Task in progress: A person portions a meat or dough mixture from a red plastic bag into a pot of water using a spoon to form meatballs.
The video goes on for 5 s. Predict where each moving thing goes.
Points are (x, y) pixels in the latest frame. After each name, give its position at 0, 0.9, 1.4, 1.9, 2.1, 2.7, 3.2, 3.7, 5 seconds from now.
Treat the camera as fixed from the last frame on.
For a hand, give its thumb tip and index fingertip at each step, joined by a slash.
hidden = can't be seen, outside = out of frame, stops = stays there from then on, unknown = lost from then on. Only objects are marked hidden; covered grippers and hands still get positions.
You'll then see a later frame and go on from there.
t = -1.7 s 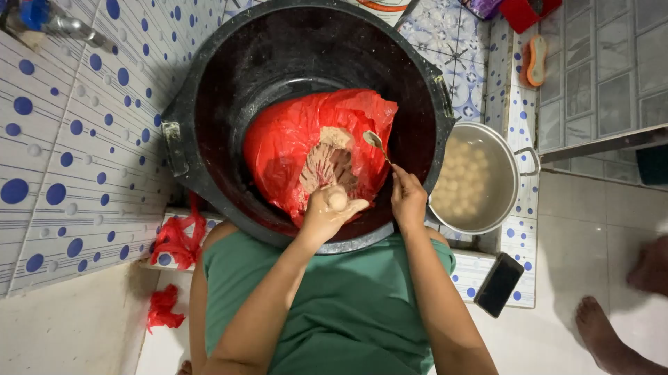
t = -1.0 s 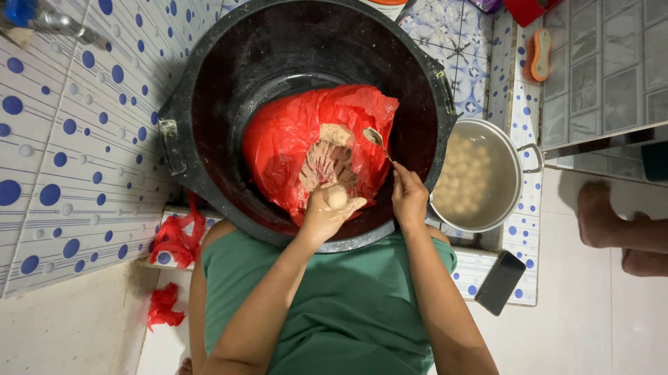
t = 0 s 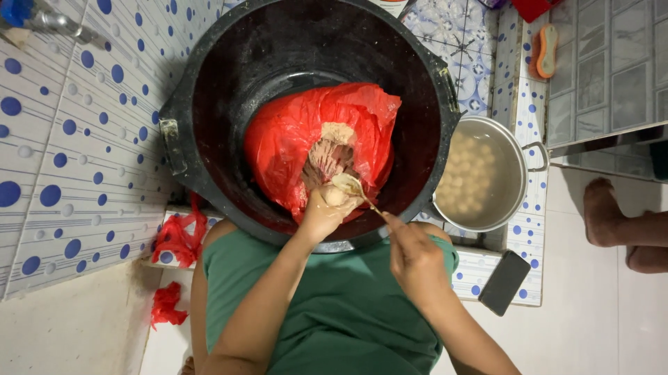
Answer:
gold metal spoon: (363, 198) (476, 175) (496, 149) (404, 122) (416, 120) (419, 118) (419, 117) (420, 122) (410, 126)
beige meat paste: (332, 160) (333, 161) (334, 161) (335, 162) (338, 161) (336, 164) (330, 165) (346, 170) (348, 190)
beige meatball: (334, 195) (471, 159) hidden hidden hidden hidden hidden hidden hidden
left hand: (347, 191)/(348, 192) (333, 195)/(333, 188) (336, 194)/(333, 190) (346, 203)/(337, 191) (351, 184)/(344, 172) (344, 150)/(350, 135) (338, 158)/(336, 156) (335, 163)/(336, 166) (377, 188)/(365, 177)
right hand: (394, 228)/(385, 216) (486, 194)/(484, 195) (501, 172)/(501, 165) (421, 149)/(417, 139) (429, 149)/(426, 139) (430, 147)/(427, 137) (430, 146)/(427, 136) (431, 150)/(428, 141) (424, 153)/(420, 144)

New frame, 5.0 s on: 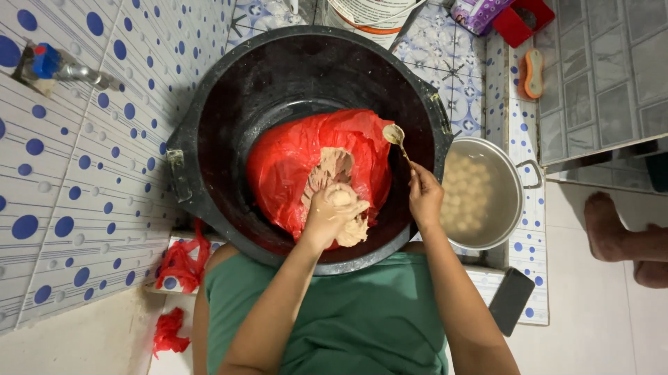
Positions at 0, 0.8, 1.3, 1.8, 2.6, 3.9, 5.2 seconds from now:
gold metal spoon: (401, 146) (401, 144) (399, 145) (399, 144) (366, 175) (481, 196) (393, 155)
beige meat paste: (342, 208) (340, 203) (341, 196) (340, 194) (333, 190) (331, 182) (335, 192)
beige meatball: (339, 197) (339, 195) (340, 190) (341, 186) (337, 182) (475, 181) hidden
left hand: (370, 206)/(358, 196) (347, 193)/(349, 196) (371, 192)/(362, 184) (371, 196)/(358, 196) (342, 178)/(354, 185) (343, 193)/(335, 187) (336, 208)/(337, 198)
right hand: (416, 171)/(412, 163) (416, 170)/(411, 162) (413, 171)/(410, 162) (415, 171)/(410, 163) (395, 208)/(387, 197) (489, 213)/(488, 210) (409, 184)/(405, 173)

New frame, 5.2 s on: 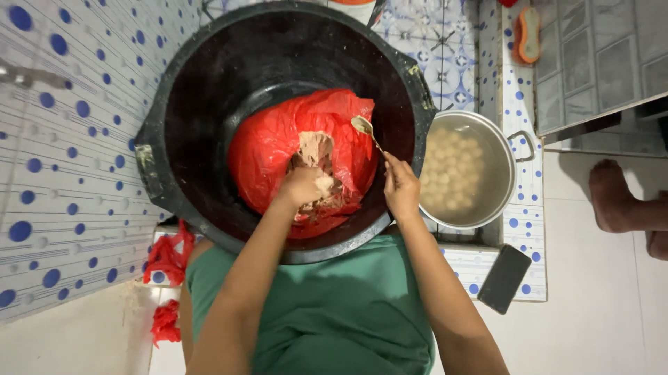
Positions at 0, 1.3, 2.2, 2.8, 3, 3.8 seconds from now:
gold metal spoon: (371, 135) (371, 137) (372, 137) (376, 134) (371, 139) (348, 166)
beige meat paste: (318, 177) (300, 184) (305, 189) (309, 179) (310, 182) (312, 176)
left hand: (320, 194)/(321, 183) (300, 162)/(310, 179) (335, 177)/(331, 170) (333, 169)/(325, 171) (341, 176)/(334, 168) (347, 177)/(336, 168)
right hand: (389, 165)/(384, 153) (389, 164)/(383, 155) (389, 164)/(383, 154) (394, 163)/(387, 153) (391, 170)/(386, 159) (381, 205)/(369, 191)

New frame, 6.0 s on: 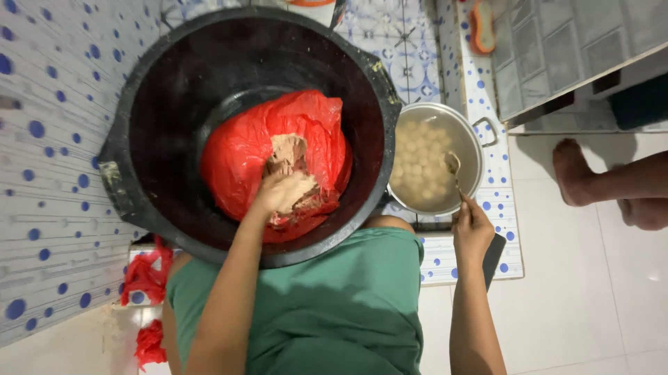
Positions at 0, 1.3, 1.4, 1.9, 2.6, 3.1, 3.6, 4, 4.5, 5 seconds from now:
gold metal spoon: (456, 177) (383, 251) (375, 243) (336, 224) (337, 223) (337, 222) (302, 211) (283, 211) (308, 215) (440, 195)
beige meat paste: (291, 186) (275, 249) (275, 240) (258, 225) (251, 228) (260, 222) (268, 221) (276, 212) (272, 178) (285, 185)
beige meatball: hidden hidden (268, 232) hidden hidden (254, 210) (266, 208) (270, 201) (292, 201) (433, 181)
left hand: (295, 177)/(305, 179) (298, 242)/(289, 239) (302, 234)/(288, 231) (279, 215)/(278, 211) (277, 216)/(274, 225) (288, 215)/(271, 217) (300, 216)/(282, 207) (302, 207)/(298, 201) (298, 204)/(293, 193) (293, 176)/(288, 182)
right hand: (464, 207)/(461, 199) (404, 285)/(398, 270) (396, 278)/(391, 263) (360, 260)/(355, 245) (361, 257)/(355, 243) (360, 255)/(354, 241) (341, 253)/(331, 236) (324, 243)/(308, 230) (339, 232)/(334, 228) (452, 214)/(451, 210)

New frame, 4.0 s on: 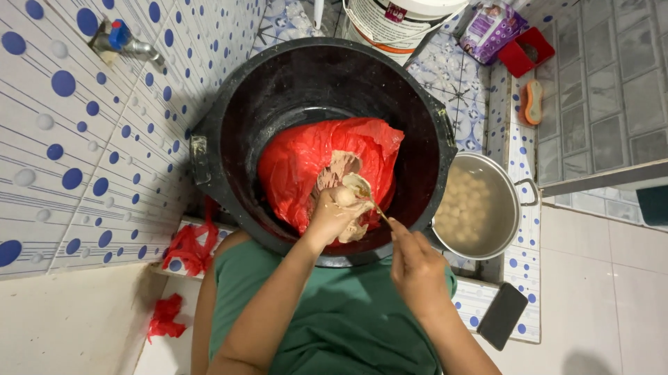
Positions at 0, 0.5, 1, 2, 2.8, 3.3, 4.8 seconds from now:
gold metal spoon: (372, 201) (369, 218) (479, 232) (372, 219) (390, 185) (387, 166) (389, 165)
beige meat paste: (347, 206) (338, 180) (345, 189) (346, 197) (334, 190) stops
beige meatball: (343, 196) (358, 202) (474, 219) hidden hidden hidden hidden
left hand: (371, 208)/(369, 202) (355, 208)/(352, 198) (353, 183)/(348, 188) (355, 177)/(345, 178) (344, 185)/(333, 188) (352, 188)/(349, 187) (364, 195)/(360, 188)
right hand: (400, 237)/(392, 222) (396, 239)/(389, 235) (489, 252)/(487, 249) (394, 238)/(388, 234) (406, 207)/(402, 202) (399, 190)/(396, 183) (400, 189)/(396, 182)

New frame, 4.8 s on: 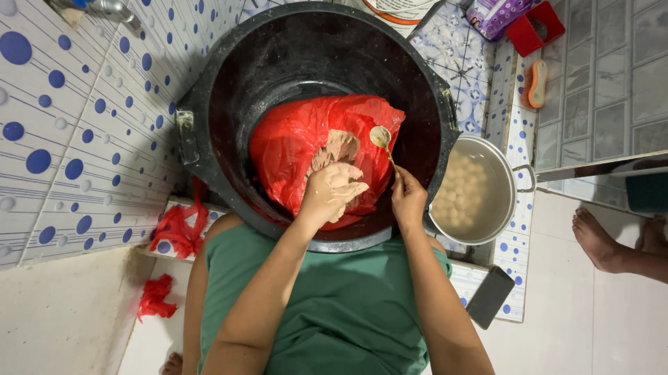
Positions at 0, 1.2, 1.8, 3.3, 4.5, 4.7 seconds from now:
gold metal spoon: (387, 149) (386, 149) (380, 160) (470, 213) (351, 216) (358, 215)
beige meatball: hidden (337, 181) (339, 179) (464, 198) hidden hidden
left hand: (361, 182)/(358, 174) (361, 182)/(348, 191) (365, 185)/(356, 173) (338, 182)/(333, 182) (327, 146)/(326, 162) (361, 187)/(356, 177)
right hand: (397, 174)/(394, 167) (397, 174)/(393, 167) (404, 193)/(398, 181) (479, 234)/(477, 230) (375, 230)/(370, 227) (379, 226)/(373, 224)

